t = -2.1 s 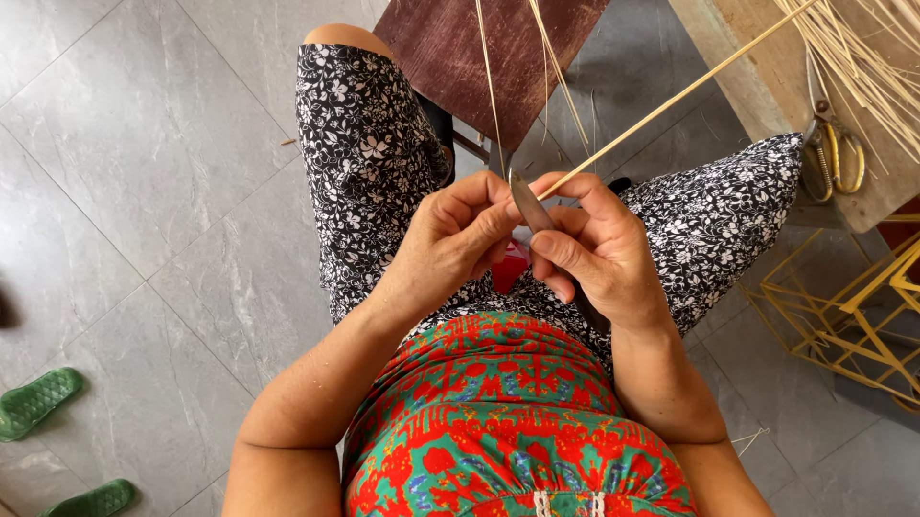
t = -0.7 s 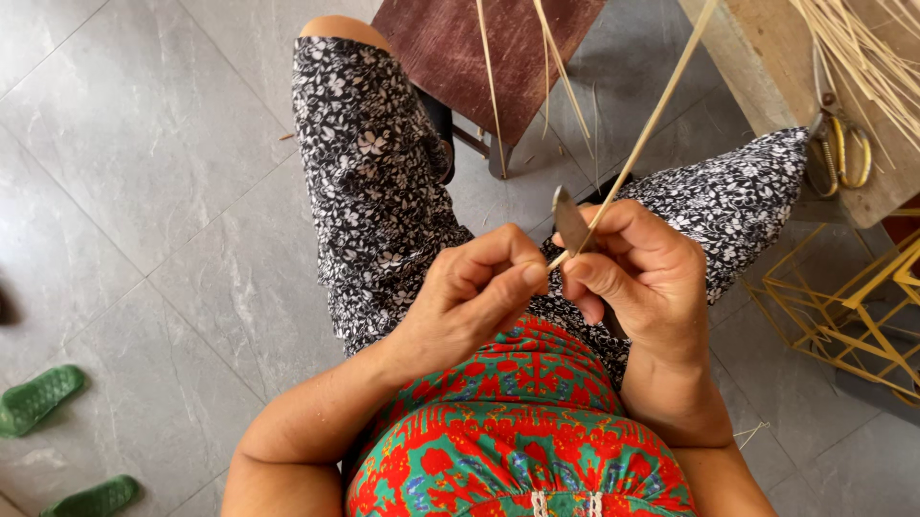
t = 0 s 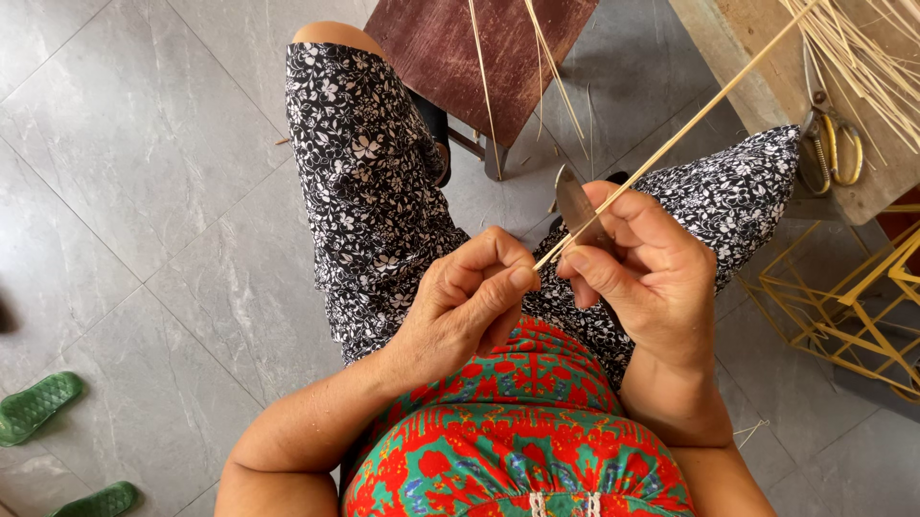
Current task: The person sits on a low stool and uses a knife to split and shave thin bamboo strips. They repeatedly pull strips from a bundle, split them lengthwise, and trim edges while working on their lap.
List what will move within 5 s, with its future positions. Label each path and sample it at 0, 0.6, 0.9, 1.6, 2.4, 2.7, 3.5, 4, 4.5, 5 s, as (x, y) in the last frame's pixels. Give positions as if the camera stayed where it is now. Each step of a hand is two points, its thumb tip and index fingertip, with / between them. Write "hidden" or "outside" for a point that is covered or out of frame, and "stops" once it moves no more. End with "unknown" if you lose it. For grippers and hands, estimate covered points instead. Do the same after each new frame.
knife with black and red handle: (589, 236) (576, 212) (568, 215) (602, 234) (604, 253) (601, 246) (600, 249) (590, 245) (583, 251) (624, 262)
thin bamboo strip: (661, 151) (643, 130) (625, 142) (632, 192) (598, 245) (592, 247) (587, 251) (587, 233) (580, 240) (591, 249)
left hand: (518, 269)/(524, 288) (494, 239)/(501, 240) (515, 241)/(506, 257) (451, 324)/(441, 338) (556, 292)/(552, 265) (571, 267)/(571, 269) (558, 276)/(555, 287) (553, 267)/(545, 272) (543, 280)/(539, 284) (552, 281)/(548, 289)
right hand: (576, 251)/(587, 191) (564, 229)/(572, 178) (558, 225)/(562, 173) (591, 245)/(597, 199) (592, 269)/(597, 222) (589, 262)/(594, 218) (587, 262)/(588, 215) (581, 255)/(582, 210) (579, 262)/(576, 220) (603, 217)/(596, 192)

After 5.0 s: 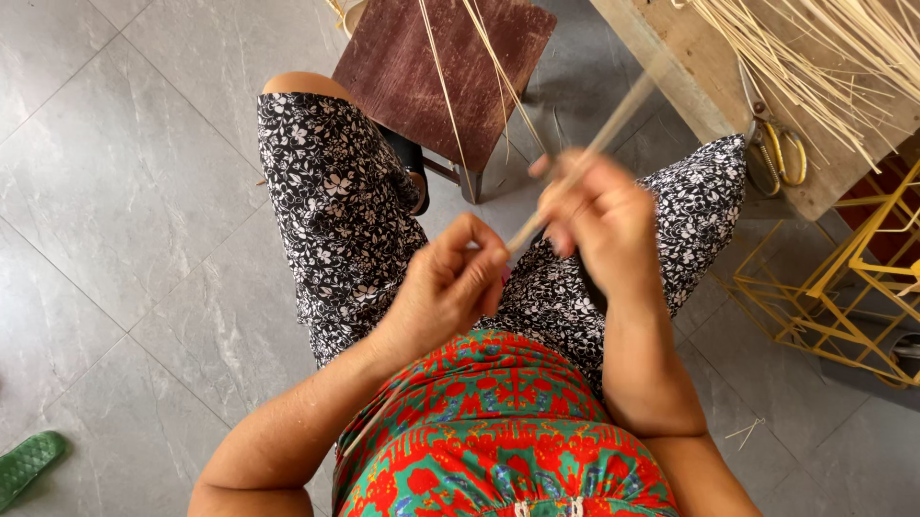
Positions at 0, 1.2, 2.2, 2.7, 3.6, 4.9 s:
knife with black and red handle: (572, 230) (600, 78) outside (611, 55) (644, 60) hidden
thin bamboo strip: (539, 218) (569, 74) outside outside outside hidden
left hand: (503, 250)/(501, 259) outside (465, 77)/(474, 61) outside outside (706, 159)/(645, 184)
right hand: (548, 187)/(541, 166) (556, 53)/(555, 58) outside (575, 50)/(569, 65) (630, 5)/(611, 14) unknown

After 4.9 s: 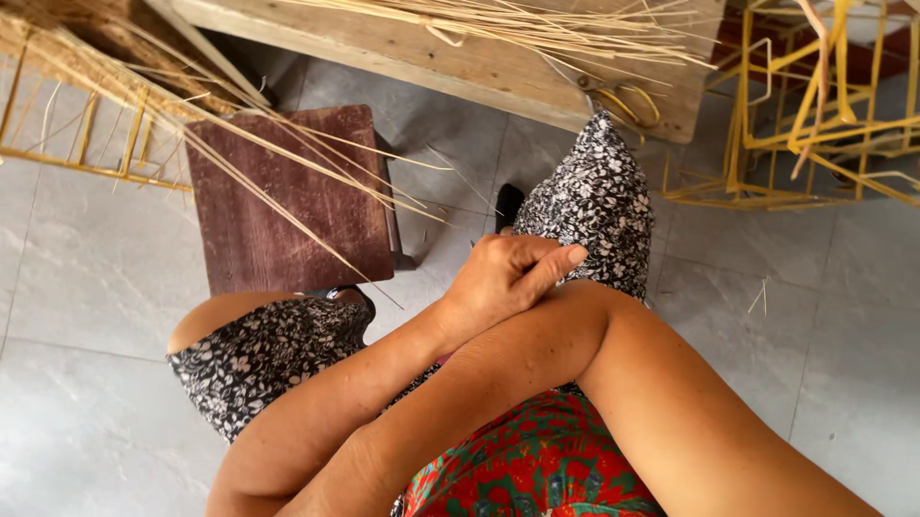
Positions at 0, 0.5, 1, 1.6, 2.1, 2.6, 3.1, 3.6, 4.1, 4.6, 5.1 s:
knife with black and red handle: hidden hidden hidden outside outside outside outside outside (511, 27) (472, 218) hidden
thin bamboo strip: hidden hidden hidden hidden hidden outside outside outside outside (298, 29) (388, 94)
left hand: (578, 256)/(547, 283) (581, 247)/(543, 268) (584, 241)/(586, 248) outside outside outside outside outside outside outside outside

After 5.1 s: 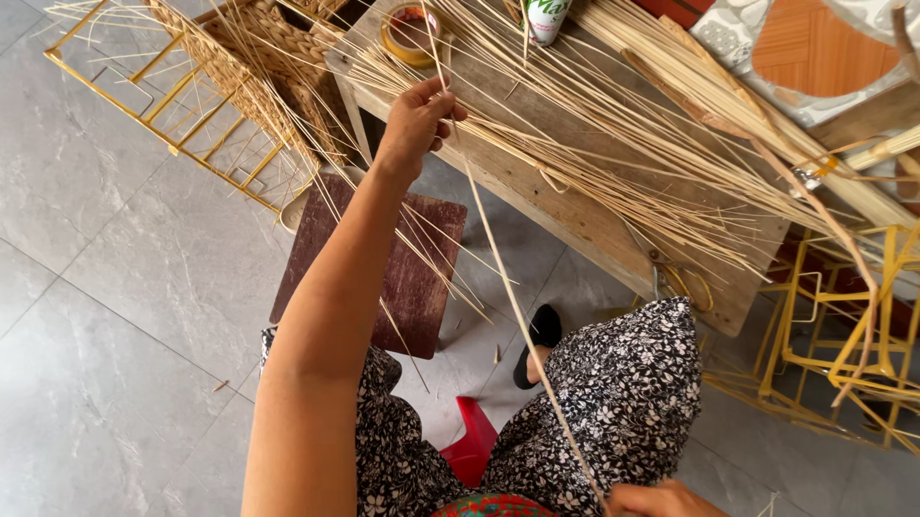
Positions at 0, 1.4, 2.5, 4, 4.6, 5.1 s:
knife with black and red handle: hidden (526, 496) (533, 510) outside outside outside
thin bamboo strip: (489, 237) (366, 445) outside outside outside outside
left hand: (450, 95)/(453, 78) outside outside outside outside outside
right hand: (619, 515)/outside (480, 493)/(481, 502) outside/(510, 494) outside outside outside/(528, 506)

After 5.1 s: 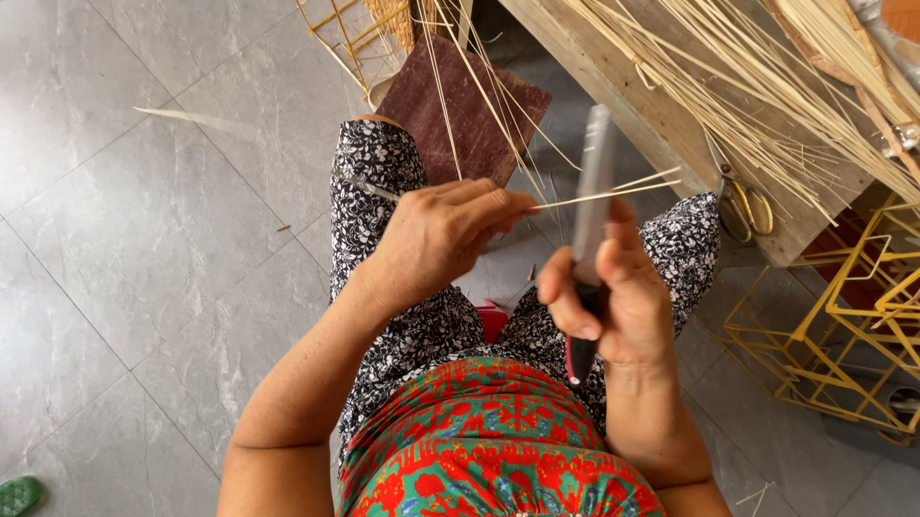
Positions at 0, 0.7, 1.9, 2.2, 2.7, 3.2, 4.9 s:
knife with black and red handle: (588, 251) (551, 248) (546, 253) (583, 242) (567, 245) (563, 248) (493, 284)
thin bamboo strip: (424, 204) (505, 206) (513, 212) (532, 208) (530, 208) (528, 211) (555, 160)
left hand: (505, 224)/(529, 200) (511, 221)/(525, 195) (516, 223)/(524, 207) (509, 225)/(513, 213) (514, 219)/(513, 208) (517, 223)/(510, 212) (652, 78)/(613, 57)
right hand: (614, 248)/(589, 191) (582, 231)/(552, 187) (578, 234)/(548, 194) (610, 231)/(581, 189) (590, 235)/(562, 195) (587, 239)/(558, 200) (497, 256)/(465, 230)

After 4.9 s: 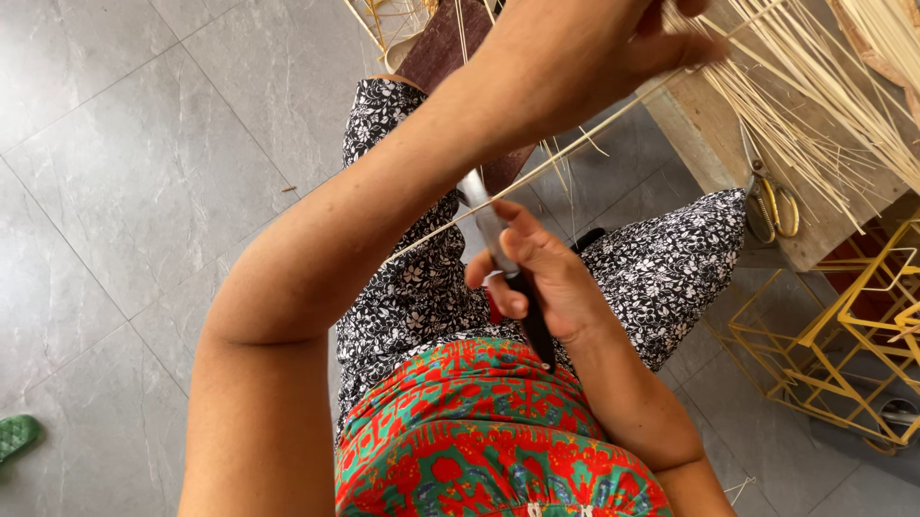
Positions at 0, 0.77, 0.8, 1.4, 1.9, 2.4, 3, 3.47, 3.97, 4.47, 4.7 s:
knife with black and red handle: (506, 263) (488, 274) (486, 274) (538, 253) (516, 253) (543, 249) (512, 256) (518, 252) (504, 266) (602, 212) (596, 183)
thin bamboo strip: (589, 135) (563, 159) (569, 155) (586, 170) (641, 128) (589, 164) (624, 135) (591, 151) (552, 126) (484, 159) (460, 195)
left hand: (711, 49)/(669, 22) (660, 103)/(641, 94) (673, 93)/(652, 85) (545, 187)/(543, 183) (618, 151)/(613, 138) (553, 180)/(552, 177) (603, 164)/(592, 128) (560, 171)/(559, 160) (611, 91)/(599, 84) (479, 162)/(490, 133) (444, 215)/(458, 198)
right hand: (514, 233)/(482, 204) (489, 239)/(464, 217) (485, 241)/(461, 220) (552, 216)/(520, 179) (527, 222)/(497, 196) (558, 213)/(533, 179) (522, 222)/(496, 198) (523, 219)/(496, 192) (507, 239)/(481, 227) (581, 210)/(569, 198) (564, 191)/(566, 159)

